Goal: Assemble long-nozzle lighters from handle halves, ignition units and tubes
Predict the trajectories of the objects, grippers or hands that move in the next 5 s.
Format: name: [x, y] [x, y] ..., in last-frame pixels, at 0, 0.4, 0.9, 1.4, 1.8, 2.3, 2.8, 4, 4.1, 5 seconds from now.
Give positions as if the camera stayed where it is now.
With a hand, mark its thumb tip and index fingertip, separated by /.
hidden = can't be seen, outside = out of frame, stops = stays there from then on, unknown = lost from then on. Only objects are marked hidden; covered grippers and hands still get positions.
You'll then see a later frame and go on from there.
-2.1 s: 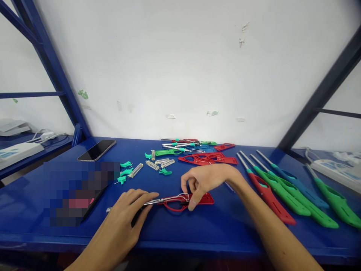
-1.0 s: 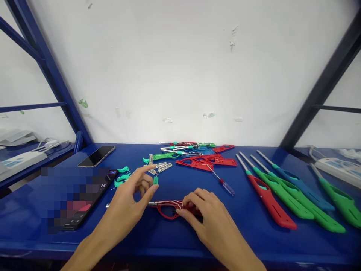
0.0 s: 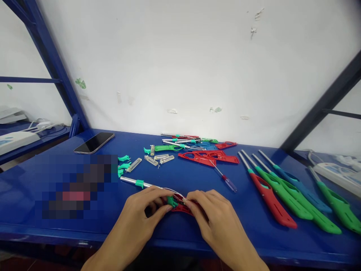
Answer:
red handle half with ignition unit: [182, 208] [182, 207] [184, 207] [182, 209] [183, 210] [185, 211] [184, 211] [185, 205] [186, 205] [192, 208]
left hand: [171, 204]/[178, 196] [170, 202]/[175, 193] [171, 205]/[173, 191] [171, 201]/[169, 201] [172, 204]/[173, 207] [174, 209]/[178, 205] [175, 207]/[178, 208] [174, 207]/[178, 209] [174, 208]/[179, 208] [172, 202]/[176, 189]
right hand: [189, 200]/[185, 206] [189, 202]/[185, 209] [192, 198]/[187, 204] [191, 200]/[188, 207] [188, 203]/[185, 210] [188, 203]/[184, 209] [187, 206]/[185, 212] [185, 208]/[188, 217] [184, 209]/[188, 218] [182, 212]/[188, 214]

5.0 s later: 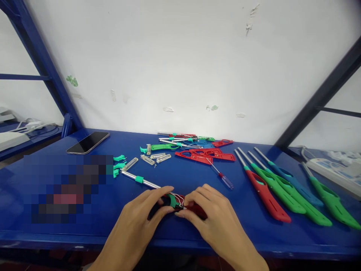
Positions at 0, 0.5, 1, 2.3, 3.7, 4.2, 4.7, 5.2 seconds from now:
red handle half with ignition unit: [189, 206] [188, 206] [187, 204] [181, 203] [186, 204] stops
metal nozzle tube with green collar: [141, 180] [140, 180] [140, 180] [139, 180] [146, 183] [141, 189] [139, 193] [138, 193]
left hand: [169, 201]/[173, 188] [169, 202]/[175, 196] [168, 203]/[175, 196] [170, 196]/[178, 200] [151, 188]/[157, 183] [149, 188]/[150, 188] [147, 192]/[149, 193] [147, 190]/[149, 195]
right hand: [179, 210]/[186, 212] [180, 208]/[187, 211] [180, 207]/[186, 210] [180, 203]/[183, 208] [178, 209]/[177, 198] stops

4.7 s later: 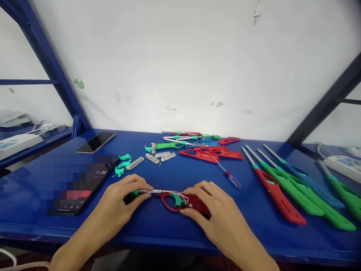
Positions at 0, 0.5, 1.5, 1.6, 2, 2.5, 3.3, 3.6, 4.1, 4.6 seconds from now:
red handle half with ignition unit: [191, 202] [190, 202] [188, 207] [188, 209] [188, 208] [189, 210] [188, 214] stops
metal nozzle tube with green collar: [144, 191] [143, 192] [144, 195] [142, 199] [145, 199] [125, 196] stops
green plastic trigger: [178, 200] [178, 200] [180, 205] [180, 210] [181, 210] stops
left hand: [152, 191]/[154, 192] [152, 189]/[154, 194] [150, 193]/[153, 201] [150, 196]/[154, 204] [155, 196]/[159, 204] [171, 196]/[176, 205] [170, 198]/[176, 206] stops
right hand: [184, 208]/[182, 197] [184, 207]/[182, 197] [185, 207]/[185, 188] [185, 207]/[183, 193] [184, 206]/[187, 206] [184, 208]/[186, 202] [188, 204]/[186, 209] stops

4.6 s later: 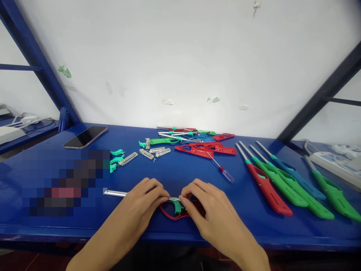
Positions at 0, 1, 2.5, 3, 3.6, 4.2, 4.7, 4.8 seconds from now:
left hand: [162, 193]/[172, 203] [163, 195]/[171, 202] [163, 196]/[170, 203] [163, 197]/[170, 204] [162, 197]/[168, 205] [149, 207]/[164, 206] [155, 201]/[168, 197] [154, 200]/[169, 195]
right hand: [183, 198]/[181, 203] [183, 199]/[182, 206] [185, 200]/[183, 208] [183, 202]/[177, 205] [181, 205]/[181, 211] [175, 214]/[185, 217] [178, 205]/[180, 207] [178, 205]/[180, 207]

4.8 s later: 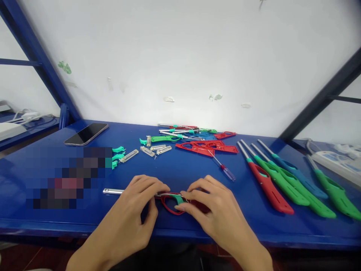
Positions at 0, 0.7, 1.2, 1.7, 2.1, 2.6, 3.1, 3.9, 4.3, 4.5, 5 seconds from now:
left hand: [155, 197]/[170, 192] [162, 190]/[169, 194] stops
right hand: [179, 202]/[181, 205] [179, 202]/[181, 203] [187, 212]/[181, 197] [188, 210]/[184, 199] [190, 209]/[185, 198] [190, 209]/[182, 202] [189, 209]/[186, 199] [190, 209]/[183, 201] stops

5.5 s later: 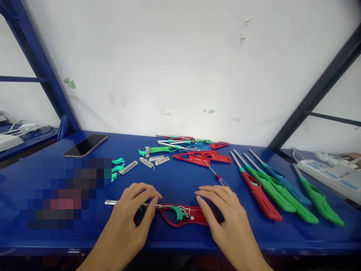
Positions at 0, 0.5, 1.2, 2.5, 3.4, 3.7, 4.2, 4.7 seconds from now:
empty red handle half: [192, 159] [187, 152] [212, 164] hidden [193, 179] stops
clear gas tank: [162, 160] [162, 160] [162, 160] [163, 164] [170, 159] stops
left hand: [157, 199]/[161, 202] [148, 193]/[153, 198] [149, 194]/[153, 197] [116, 171]/[119, 169] unknown
right hand: [200, 200]/[194, 195] [185, 159]/[185, 151] [216, 165]/[209, 161] [168, 164]/[168, 163] [175, 161]/[174, 154] stops

